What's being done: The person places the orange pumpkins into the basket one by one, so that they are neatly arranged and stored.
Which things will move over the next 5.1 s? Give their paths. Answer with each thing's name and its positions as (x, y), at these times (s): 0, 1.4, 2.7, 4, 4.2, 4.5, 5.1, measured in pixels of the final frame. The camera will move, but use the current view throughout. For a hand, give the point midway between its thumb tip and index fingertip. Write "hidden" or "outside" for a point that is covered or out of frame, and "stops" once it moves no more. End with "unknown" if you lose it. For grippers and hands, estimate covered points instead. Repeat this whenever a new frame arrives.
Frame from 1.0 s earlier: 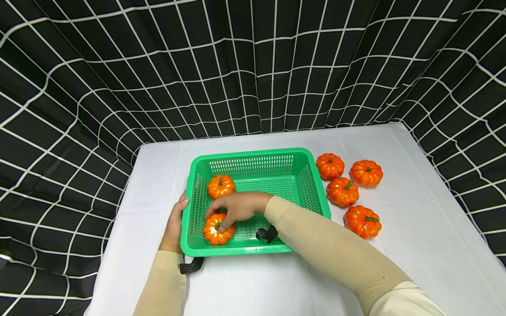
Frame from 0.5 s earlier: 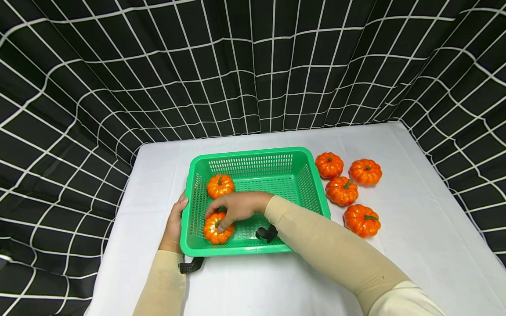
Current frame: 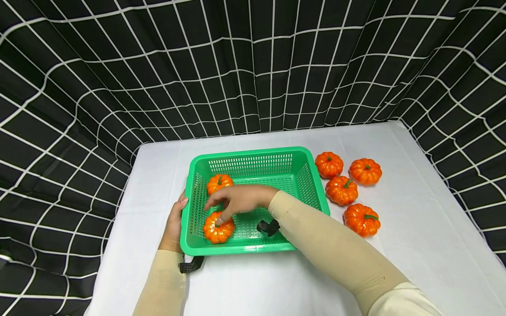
right hand: (215, 218) (223, 167) (240, 146) (272, 136) (279, 136) (289, 136) (309, 133)

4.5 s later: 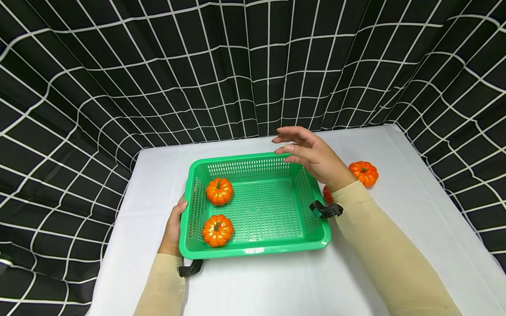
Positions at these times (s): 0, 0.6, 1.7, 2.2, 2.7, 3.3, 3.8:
right hand: (286, 139) (305, 137) (348, 138) (361, 139) (372, 144) (366, 157) (363, 164)

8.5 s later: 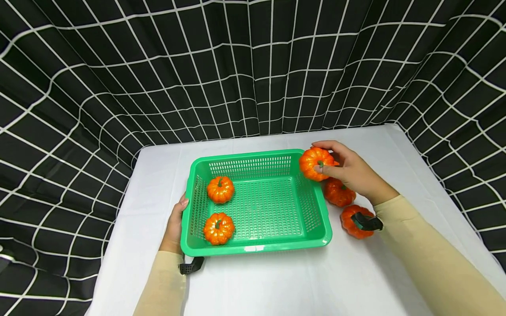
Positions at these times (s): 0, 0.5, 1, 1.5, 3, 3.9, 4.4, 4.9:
orange pumpkin: (317, 164) (305, 165) (292, 166) (281, 165) (254, 166) (244, 172) (247, 187) (249, 188)
right hand: (318, 156) (307, 158) (294, 159) (284, 158) (255, 158) (245, 164) (246, 181) (248, 183)

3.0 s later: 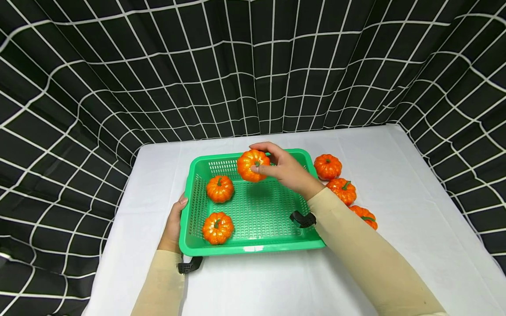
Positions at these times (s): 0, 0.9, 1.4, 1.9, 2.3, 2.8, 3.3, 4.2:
orange pumpkin: (254, 166) (244, 171) (247, 187) stops
right hand: (255, 158) (245, 163) (246, 180) (247, 183) (248, 182) (248, 178) (248, 171) (250, 162)

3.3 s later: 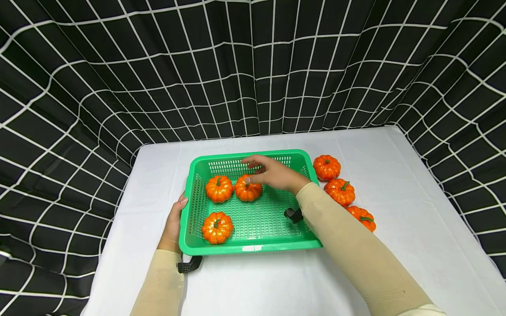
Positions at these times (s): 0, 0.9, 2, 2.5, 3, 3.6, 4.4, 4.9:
right hand: (248, 171) (250, 162) (268, 146) (282, 141) (297, 135) (316, 131) (333, 134) (334, 143)

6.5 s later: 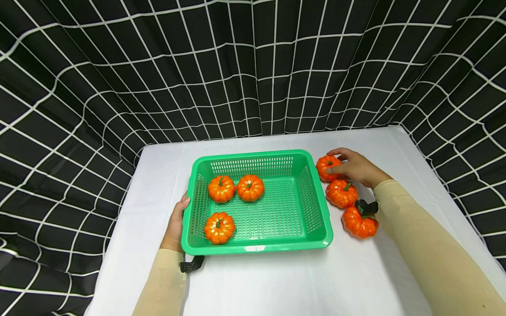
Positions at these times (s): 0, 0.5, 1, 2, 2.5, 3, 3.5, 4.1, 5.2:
orange pumpkin: (329, 169) (329, 169) (330, 169) (336, 160) (334, 159) (331, 156) (324, 158) (310, 160) (271, 189)
right hand: (331, 163) (330, 164) (330, 163) (336, 152) (334, 149) (330, 145) (322, 147) (308, 150) (270, 181)

